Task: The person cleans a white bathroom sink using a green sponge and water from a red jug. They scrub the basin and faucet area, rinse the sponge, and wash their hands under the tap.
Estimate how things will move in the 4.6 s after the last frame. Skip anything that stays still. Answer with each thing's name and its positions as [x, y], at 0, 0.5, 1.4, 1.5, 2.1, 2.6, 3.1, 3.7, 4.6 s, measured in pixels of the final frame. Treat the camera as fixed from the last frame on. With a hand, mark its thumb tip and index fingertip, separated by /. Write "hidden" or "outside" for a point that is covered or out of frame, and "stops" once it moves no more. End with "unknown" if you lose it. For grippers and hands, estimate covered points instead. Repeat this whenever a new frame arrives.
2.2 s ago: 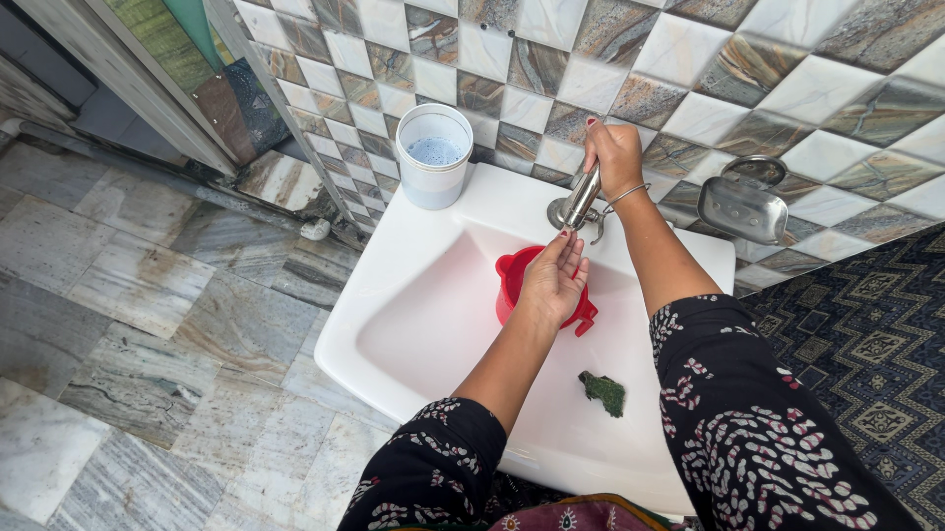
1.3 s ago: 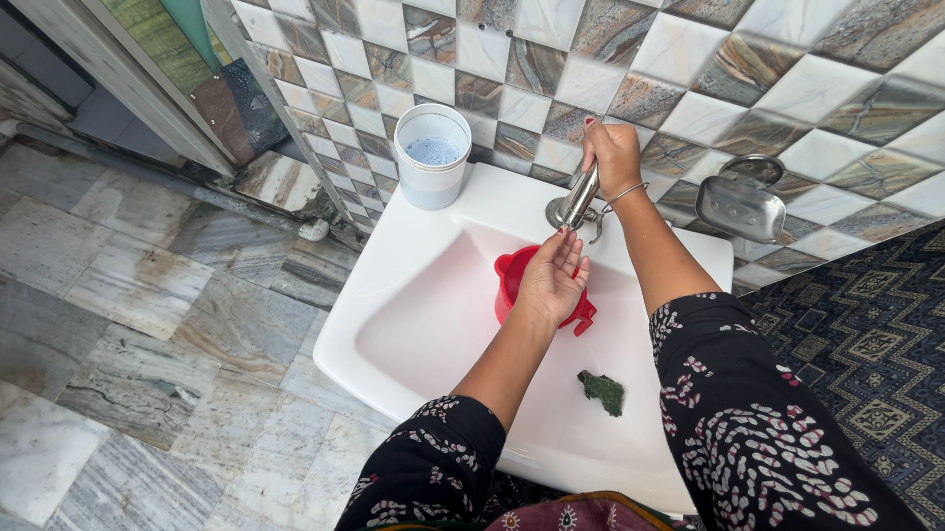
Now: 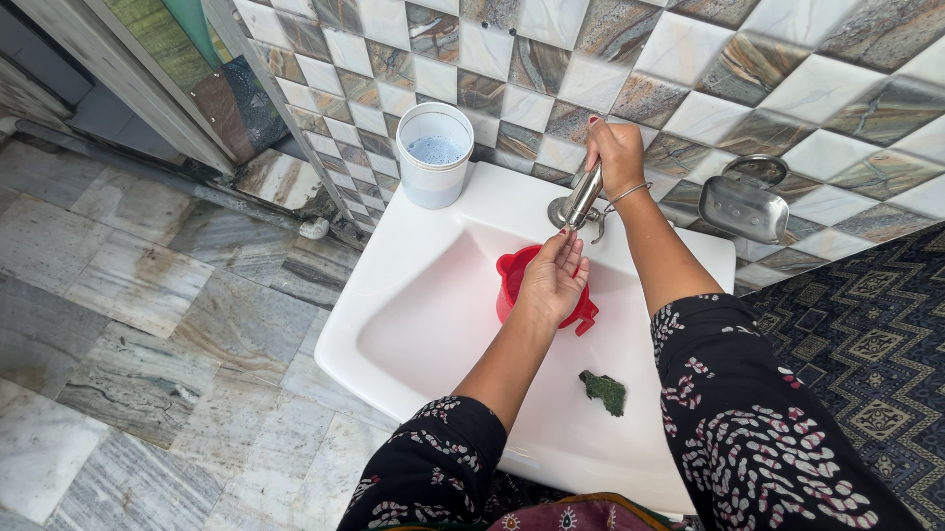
chrome faucet with lever handle: [580, 202] [581, 202] [582, 202] [582, 202] [582, 203] [581, 203] [579, 197] [586, 194] [583, 182]
left hand: [565, 232]/[566, 232] [562, 228]/[567, 230] [560, 239]/[569, 230] [559, 243]/[573, 230] [560, 240]/[569, 226] [560, 235]/[568, 228] [537, 266]/[550, 259] [541, 236]/[555, 230] [588, 201]/[574, 201]
right hand: [596, 119]/[591, 161] [596, 118]/[591, 161] [596, 117]/[591, 161] [596, 117]/[590, 161] [597, 118]/[592, 161] [598, 118]/[591, 161] [616, 135]/[591, 147] [592, 240]/[584, 229] [589, 135]/[584, 159]

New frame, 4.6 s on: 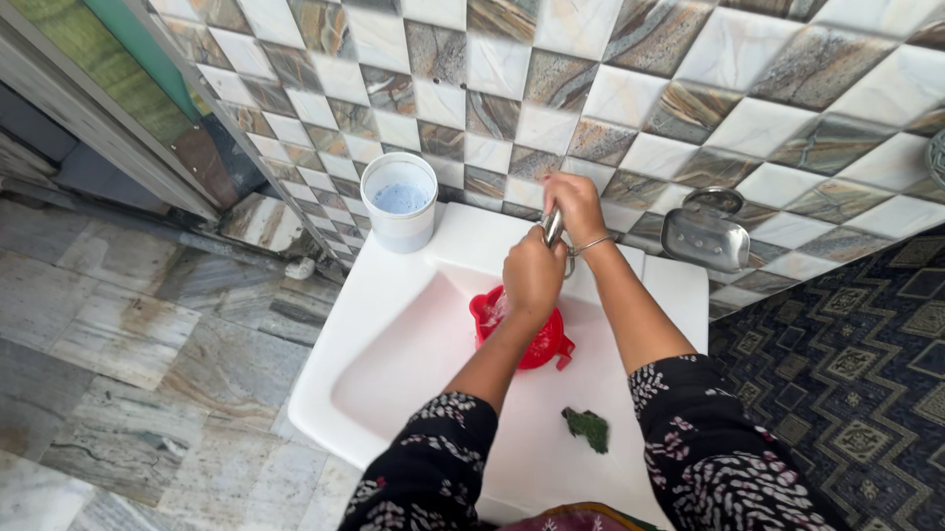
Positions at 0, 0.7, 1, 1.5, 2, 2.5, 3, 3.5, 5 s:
left hand: [559, 245]/[546, 246] [580, 268]/[547, 271] [573, 264]/[567, 279] [566, 258]/[558, 259] [578, 260]/[553, 272] [499, 318]/[514, 312] [505, 316]/[513, 305] [524, 273]/[543, 266] [507, 312]/[513, 300]
right hand: [552, 184]/[550, 206] [556, 172]/[562, 218] [566, 171]/[562, 214] [541, 236]/[551, 237] [542, 169]/[544, 205] [560, 284]/[566, 246] [571, 273]/[573, 271] [587, 274]/[574, 268] [641, 305]/[689, 289]

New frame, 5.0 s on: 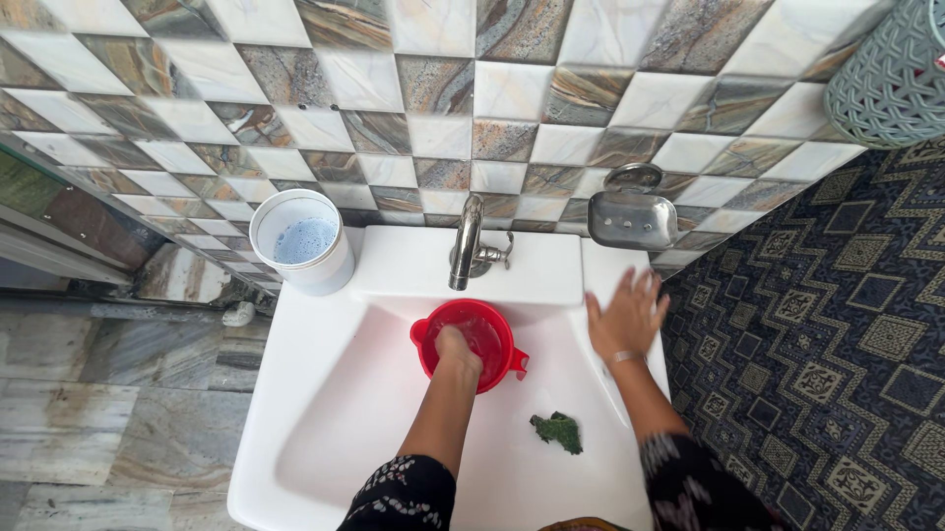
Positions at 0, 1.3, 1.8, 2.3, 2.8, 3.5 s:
left hand: [460, 326]/[465, 312] [479, 316]/[486, 310] [468, 332]/[482, 321] [456, 315]/[469, 304] [413, 309]/[396, 284] [353, 404]/[334, 366]
right hand: [591, 294]/[635, 268] [593, 300]/[608, 264] [522, 347]/[511, 339] [479, 307]/[473, 299] [416, 302]/[427, 257] [477, 324]/[475, 318]

